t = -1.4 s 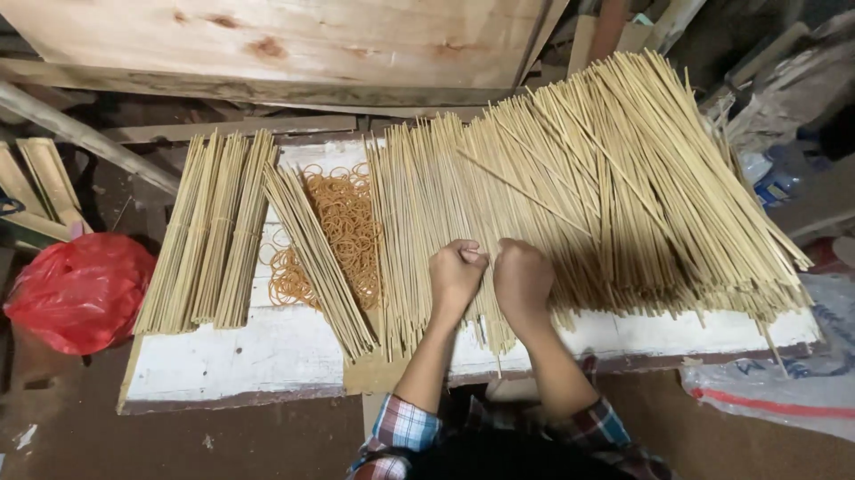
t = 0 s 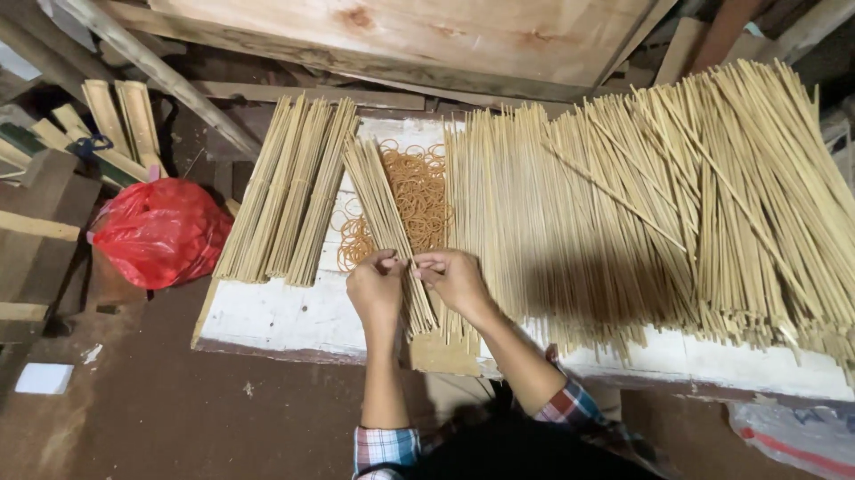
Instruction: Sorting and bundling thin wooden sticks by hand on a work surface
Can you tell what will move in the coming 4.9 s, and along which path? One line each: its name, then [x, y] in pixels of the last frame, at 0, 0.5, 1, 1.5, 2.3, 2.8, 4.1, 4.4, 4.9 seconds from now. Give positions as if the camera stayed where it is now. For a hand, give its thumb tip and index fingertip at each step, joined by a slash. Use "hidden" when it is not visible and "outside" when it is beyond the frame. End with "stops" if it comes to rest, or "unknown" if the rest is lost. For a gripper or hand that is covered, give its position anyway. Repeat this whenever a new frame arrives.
small bunch of thin wooden sticks: hidden hidden hidden [548, 228] [399, 245] hidden hidden hidden hidden
small bunch of thin wooden sticks: hidden hidden hidden hidden hidden hidden hidden [549, 233] [465, 228]
left hand: [400, 262]/[393, 253] [550, 254]/[551, 251] [556, 255]/[556, 245] [551, 267]/[548, 252] [401, 266]/[397, 263] [528, 264]/[525, 255] [552, 256]/[547, 249] [549, 259]/[547, 248] [473, 265]/[466, 251]
right hand: [419, 276]/[414, 257] [556, 269]/[564, 255] [560, 264]/[560, 256] [559, 278]/[549, 263] [404, 295]/[402, 276] [545, 261]/[545, 268] [555, 281]/[561, 269] [541, 278]/[545, 269] [473, 287]/[473, 264]

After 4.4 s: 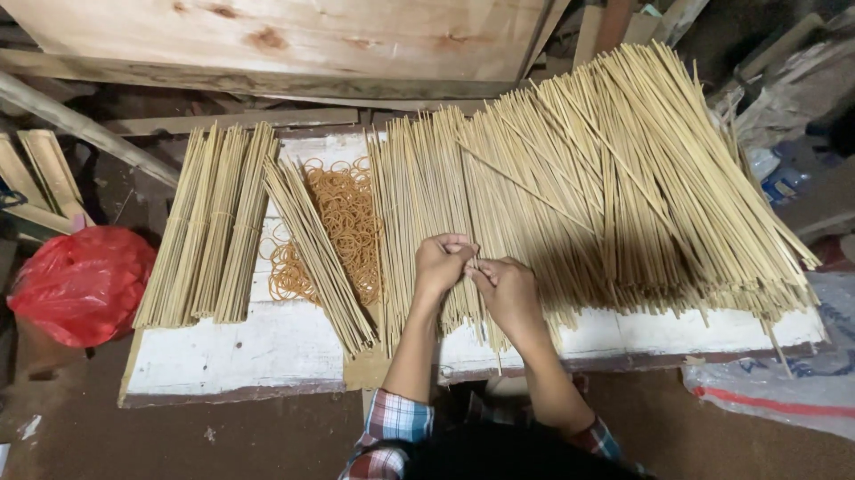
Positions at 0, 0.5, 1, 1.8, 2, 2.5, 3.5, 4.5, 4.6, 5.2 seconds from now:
small bunch of thin wooden sticks: [470, 229] [385, 237] [331, 260] hidden hidden hidden hidden hidden hidden hidden
small bunch of thin wooden sticks: hidden hidden hidden hidden hidden [469, 228] [350, 253] hidden hidden hidden
left hand: [473, 255]/[472, 244] [397, 272]/[390, 259] [333, 287]/[329, 280] [492, 262]/[483, 256] [490, 263]/[483, 248] [473, 267]/[470, 251] [372, 282]/[363, 271] [454, 283]/[443, 273] [457, 280]/[446, 271] [439, 276]/[435, 261]
right hand: [468, 275]/[472, 265] [402, 294]/[400, 271] [346, 315]/[342, 296] [519, 259]/[521, 250] [519, 257]/[522, 253] [472, 278]/[474, 260] [394, 288]/[392, 281] [481, 269]/[486, 273] [482, 273]/[489, 277] [449, 277]/[442, 258]

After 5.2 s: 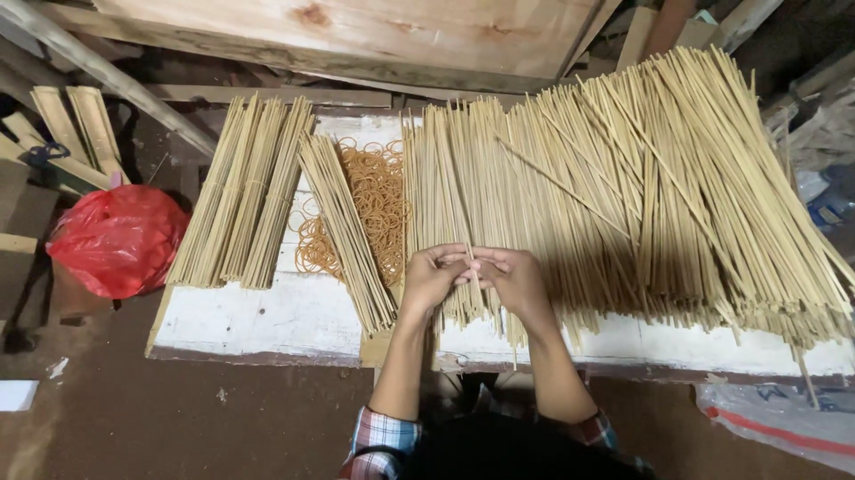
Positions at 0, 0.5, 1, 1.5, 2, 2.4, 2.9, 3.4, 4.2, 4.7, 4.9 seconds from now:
small bunch of thin wooden sticks: [462, 216] [351, 235] hidden hidden hidden hidden hidden hidden hidden hidden hidden
small bunch of thin wooden sticks: hidden hidden hidden hidden [484, 214] [357, 221] [359, 236] hidden hidden hidden hidden
left hand: [466, 263]/[463, 248] [358, 268]/[357, 259] [424, 256]/[421, 247] [511, 246]/[513, 245] [486, 265]/[485, 253] [373, 267]/[370, 259] [362, 270]/[356, 261] [514, 250]/[515, 239] [551, 221]/[540, 220] [496, 225]/[494, 217] [488, 230]/[484, 221]
right hand: [475, 265]/[470, 246] [370, 290]/[360, 255] [427, 270]/[426, 245] [515, 268]/[518, 260] [482, 276]/[481, 261] [381, 284]/[371, 259] [376, 287]/[370, 264] [536, 241]/[537, 235] [546, 248]/[551, 244] [495, 251]/[496, 247] [476, 279]/[484, 251]

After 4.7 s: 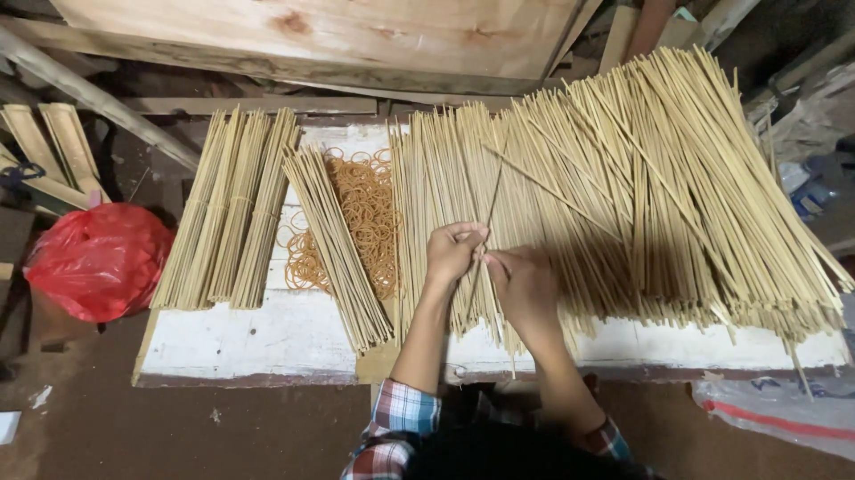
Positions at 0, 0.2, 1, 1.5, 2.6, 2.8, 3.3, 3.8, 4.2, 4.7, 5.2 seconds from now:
thin wooden stick: [553, 192] [553, 192] [553, 192] [553, 192] [500, 159] [511, 108] [501, 214] [471, 228] [451, 226] [418, 225] [340, 254]
thin wooden stick: hidden hidden hidden hidden hidden [516, 193] [516, 193] [524, 187] [506, 192] [419, 231] [341, 255]
small bunch of thin wooden sticks: [482, 220] [475, 214] [363, 241] [341, 248] hidden hidden hidden hidden hidden hidden hidden
left hand: [485, 233]/[483, 225] [477, 239]/[473, 230] [382, 275]/[368, 266] [350, 278]/[339, 267] [537, 251]/[531, 242] [521, 255]/[515, 246] [506, 260]/[502, 247] [468, 273]/[461, 259] [459, 265]/[448, 254] [441, 283]/[430, 265] [356, 291]/[344, 280]
right hand: [485, 260]/[485, 256] [467, 289]/[474, 261] [385, 306]/[377, 283] [358, 310]/[351, 292] [552, 213]/[550, 205] [563, 189]/[557, 177] [507, 233]/[503, 221] [534, 204]/[538, 193] [521, 199]/[522, 204] [430, 261]/[427, 250] [342, 276]/[343, 261]

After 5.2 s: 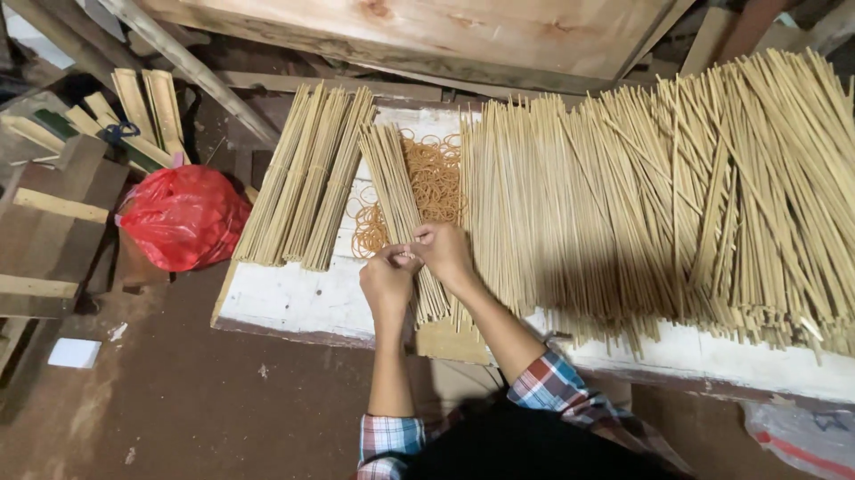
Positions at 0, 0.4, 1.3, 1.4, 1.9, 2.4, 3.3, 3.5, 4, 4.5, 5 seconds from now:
small bunch of thin wooden sticks: hidden hidden [565, 226] [561, 213] [437, 228] [423, 228] hidden hidden hidden hidden hidden
small bunch of thin wooden sticks: hidden hidden hidden hidden hidden hidden hidden [526, 218] [461, 201] [415, 228] hidden
left hand: [420, 264]/[409, 252] [511, 250]/[501, 243] [560, 262]/[563, 253] [558, 260]/[558, 249] [448, 265]/[444, 252] [419, 259]/[417, 251] [524, 258]/[519, 245] [531, 265]/[527, 251] [471, 269]/[466, 252] [416, 272]/[412, 263] [545, 259]/[544, 253]
right hand: [408, 248]/[410, 234] [517, 241]/[518, 234] [571, 261]/[571, 252] [563, 261]/[563, 246] [463, 286]/[454, 257] [436, 273]/[427, 255] [529, 270]/[529, 255] [530, 270]/[529, 257] [479, 278]/[472, 249] [425, 288]/[420, 269] [559, 255]/[563, 244]

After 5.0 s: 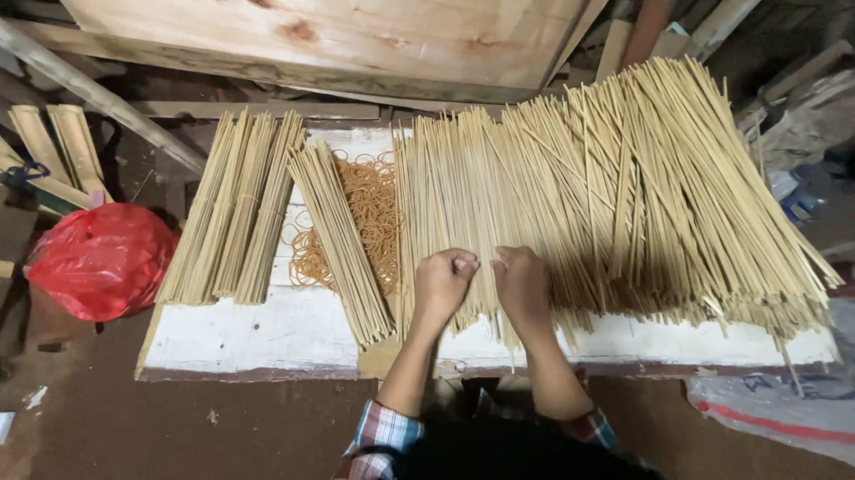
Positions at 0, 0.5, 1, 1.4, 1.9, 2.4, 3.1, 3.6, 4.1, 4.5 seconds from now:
small bunch of thin wooden sticks: hidden hidden hidden [487, 226] [480, 224] [419, 215] [359, 248] hidden hidden hidden
left hand: [479, 268]/[478, 262] [498, 252]/[492, 254] [509, 251]/[500, 259] [487, 254]/[484, 245] [485, 258]/[480, 248] [433, 274]/[429, 257] [359, 278]/[355, 269] [502, 271]/[502, 266] [497, 277]/[491, 270] [494, 259]/[485, 262]
right hand: [493, 262]/[496, 251] [506, 263]/[516, 248] [503, 265]/[504, 256] [490, 274]/[486, 263] [508, 259]/[509, 249] [431, 288]/[433, 265] [373, 300]/[374, 281] [514, 269]/[523, 254] stops

